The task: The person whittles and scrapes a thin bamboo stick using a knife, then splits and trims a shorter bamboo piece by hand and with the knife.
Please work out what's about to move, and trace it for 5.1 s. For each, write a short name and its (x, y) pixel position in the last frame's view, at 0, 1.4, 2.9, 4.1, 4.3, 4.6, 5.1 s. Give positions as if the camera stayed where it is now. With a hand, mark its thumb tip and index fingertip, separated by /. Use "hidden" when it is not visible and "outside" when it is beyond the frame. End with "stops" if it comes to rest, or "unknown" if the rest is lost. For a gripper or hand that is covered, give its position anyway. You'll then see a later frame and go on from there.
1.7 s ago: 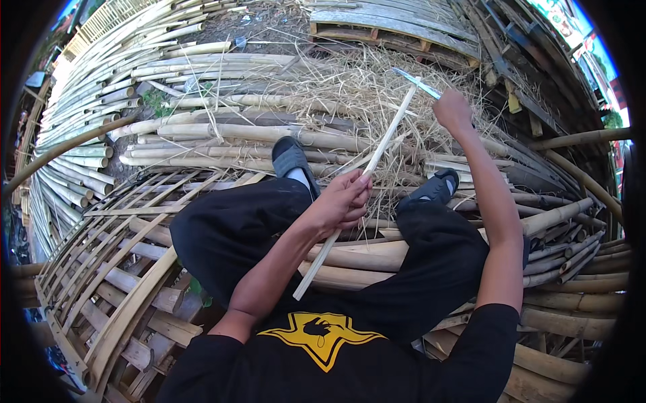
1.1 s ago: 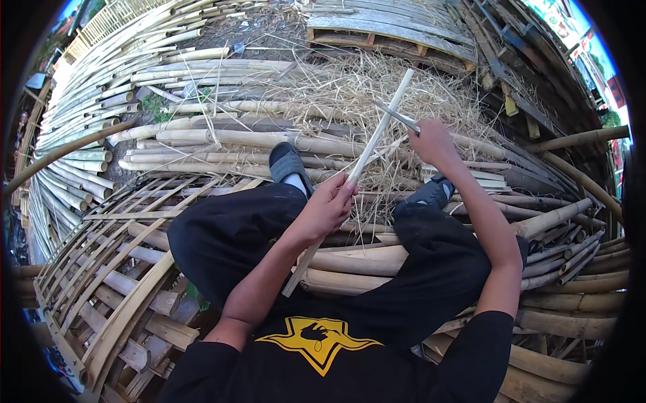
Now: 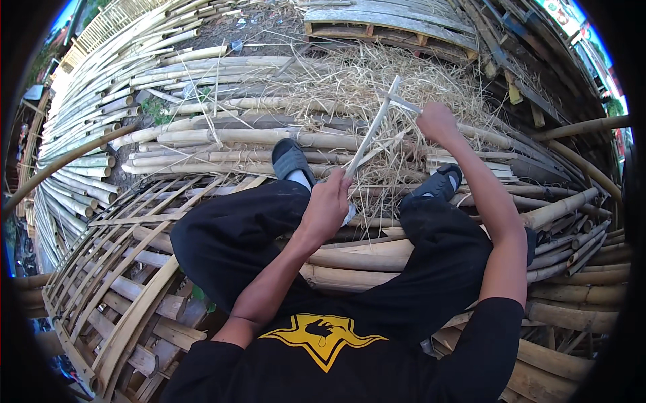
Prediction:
thin flat bamboo stick: (350, 171) (354, 152) (350, 152) (359, 158) (363, 161) (372, 164) (340, 165)
knife with black handle: (407, 105) (370, 157) (471, 93) (380, 133) (497, 93) (422, 93) (366, 129)
left hand: (348, 180)/(346, 180) (356, 169)/(357, 180) (352, 167)/(354, 180) (354, 181)/(349, 194) (358, 186)/(351, 196) (359, 186)/(355, 197) (345, 164)/(352, 168)
right hand: (423, 116)/(429, 118) (379, 164)/(386, 165) (464, 106)/(470, 110) (398, 133)/(407, 136) (490, 102)/(492, 112) (406, 104)/(415, 125) (377, 145)/(394, 151)

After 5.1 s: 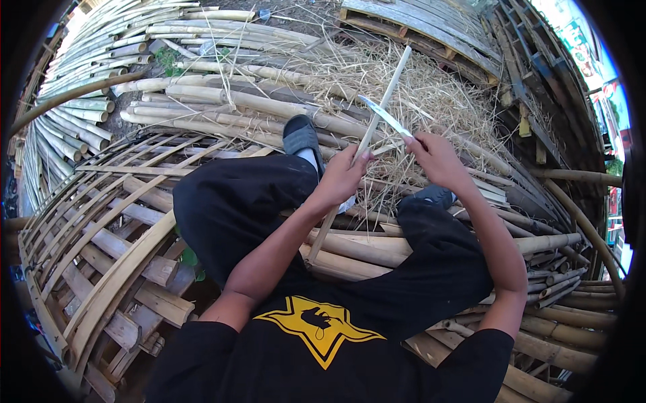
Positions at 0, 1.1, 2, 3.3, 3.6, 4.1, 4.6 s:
knife with black handle: (394, 123) (364, 150) (363, 148) (456, 114) (375, 142) (399, 127) (479, 104)
left hand: (366, 151)/(371, 157) (355, 153)/(356, 162) (359, 157)/(356, 161) (366, 154)/(362, 173) (365, 158)/(359, 175) stops
right hand: (403, 140)/(414, 150) (376, 158)/(386, 163) (377, 157)/(386, 160) (462, 122)/(460, 131) (390, 146)/(397, 152) (411, 138)/(413, 146) (476, 115)/(475, 122)

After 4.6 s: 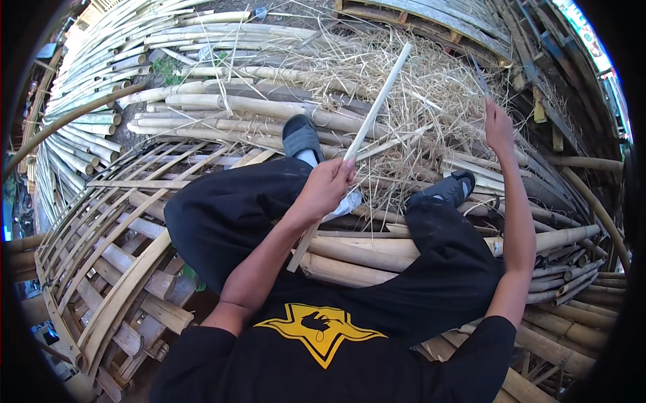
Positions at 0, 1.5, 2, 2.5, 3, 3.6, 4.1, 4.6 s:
thin flat bamboo stick: (352, 153) (357, 154) (363, 162) (368, 140) (371, 141) (372, 148) (346, 142) (373, 142)
knife with black handle: (485, 89) (496, 97) (412, 131) (458, 84) (390, 140) (402, 135) (523, 92) (401, 125)
left hand: (356, 161)/(350, 184) (354, 159)/(350, 177) (376, 169)/(363, 168) (361, 153)/(355, 168) (364, 154)/(359, 165) (370, 153)/(364, 170) (346, 153)/(344, 173) (367, 157)/(367, 172)
right hand: (482, 101)/(482, 108) (490, 106)/(491, 117) (427, 149)/(436, 141) (455, 114)/(463, 117) (401, 157)/(415, 161) (411, 140)/(426, 142) (495, 100)/(500, 116) (394, 141)/(415, 152)

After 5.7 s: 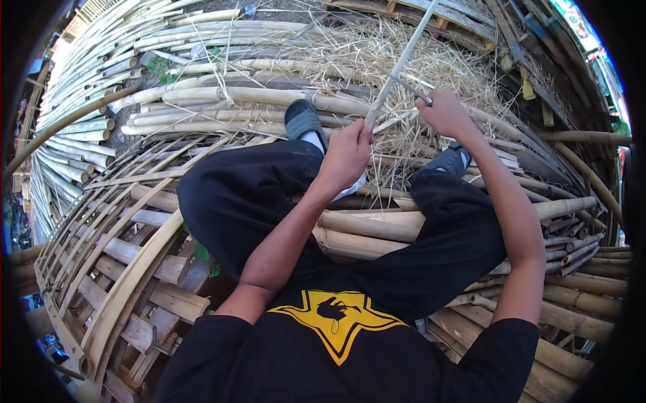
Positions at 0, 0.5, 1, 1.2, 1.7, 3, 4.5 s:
thin flat bamboo stick: (373, 116) (365, 114) (374, 109) (373, 119) (366, 106) (365, 118) (400, 112)
knife with black handle: (414, 90) (478, 77) (387, 101) (393, 100) (445, 77) (415, 79) (440, 60)
left hand: (371, 129)/(367, 141) (364, 126)/(358, 139) (369, 123)/(368, 145) (377, 125)/(376, 144) (368, 121)/(366, 139) (361, 136)/(354, 148) (387, 133)/(394, 146)
right hand: (419, 103)/(433, 112) (481, 93)/(486, 98) (400, 110)/(413, 114) (410, 105)/(420, 102) (446, 91)/(456, 98) (429, 97)/(436, 98) (411, 76)/(422, 90)

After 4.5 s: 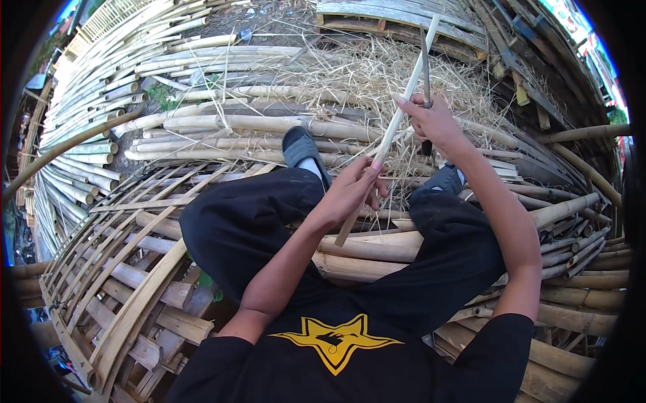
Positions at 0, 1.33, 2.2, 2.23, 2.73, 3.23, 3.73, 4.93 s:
thin flat bamboo stick: (389, 137) (359, 155) (365, 142) (366, 143) (362, 150) (362, 137) (354, 137) (362, 133)
knife with black handle: (426, 81) (461, 67) (376, 146) (377, 147) (460, 103) (369, 148) hidden (486, 79)
left hand: (377, 159)/(385, 171) (367, 155)/(376, 157) (372, 156)/(376, 166) (371, 156)/(375, 165) (371, 156)/(380, 160) (367, 154)/(370, 162) (361, 152)/(362, 164) (364, 157)/(364, 170)
right hand: (398, 99)/(410, 113) (463, 88)/(466, 97) (390, 153)/(401, 151) (391, 151)/(401, 148) (458, 113)/(467, 122) (387, 156)/(398, 155) (425, 109)/(434, 111) (479, 91)/(484, 100)

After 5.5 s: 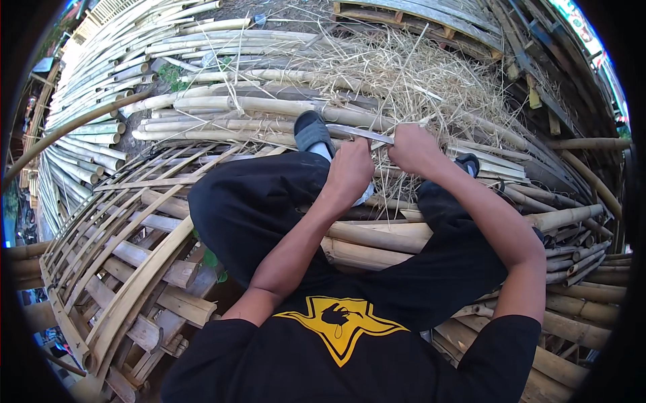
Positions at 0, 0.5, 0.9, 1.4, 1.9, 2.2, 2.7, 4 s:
thin flat bamboo stick: (367, 129) (375, 138) (370, 123) (363, 123) (357, 127) (374, 121) stops
knife with black handle: (372, 136) (498, 78) (393, 112) (370, 130) (376, 118) (503, 82) (396, 117) (470, 64)
left hand: (367, 146)/(362, 152) (367, 154)/(364, 159) (369, 140)/(366, 149) (360, 141)/(354, 143) (352, 148)/(348, 148) (371, 140)/(366, 147) (381, 138)/(387, 146) (368, 133)/(375, 152)
right hand: (394, 148)/(403, 146) (495, 99)/(499, 103) (407, 125)/(423, 136) (389, 140)/(400, 144) (411, 116)/(419, 120) (502, 97)/(503, 115) (402, 131)/(418, 140) (462, 77)/(469, 90)

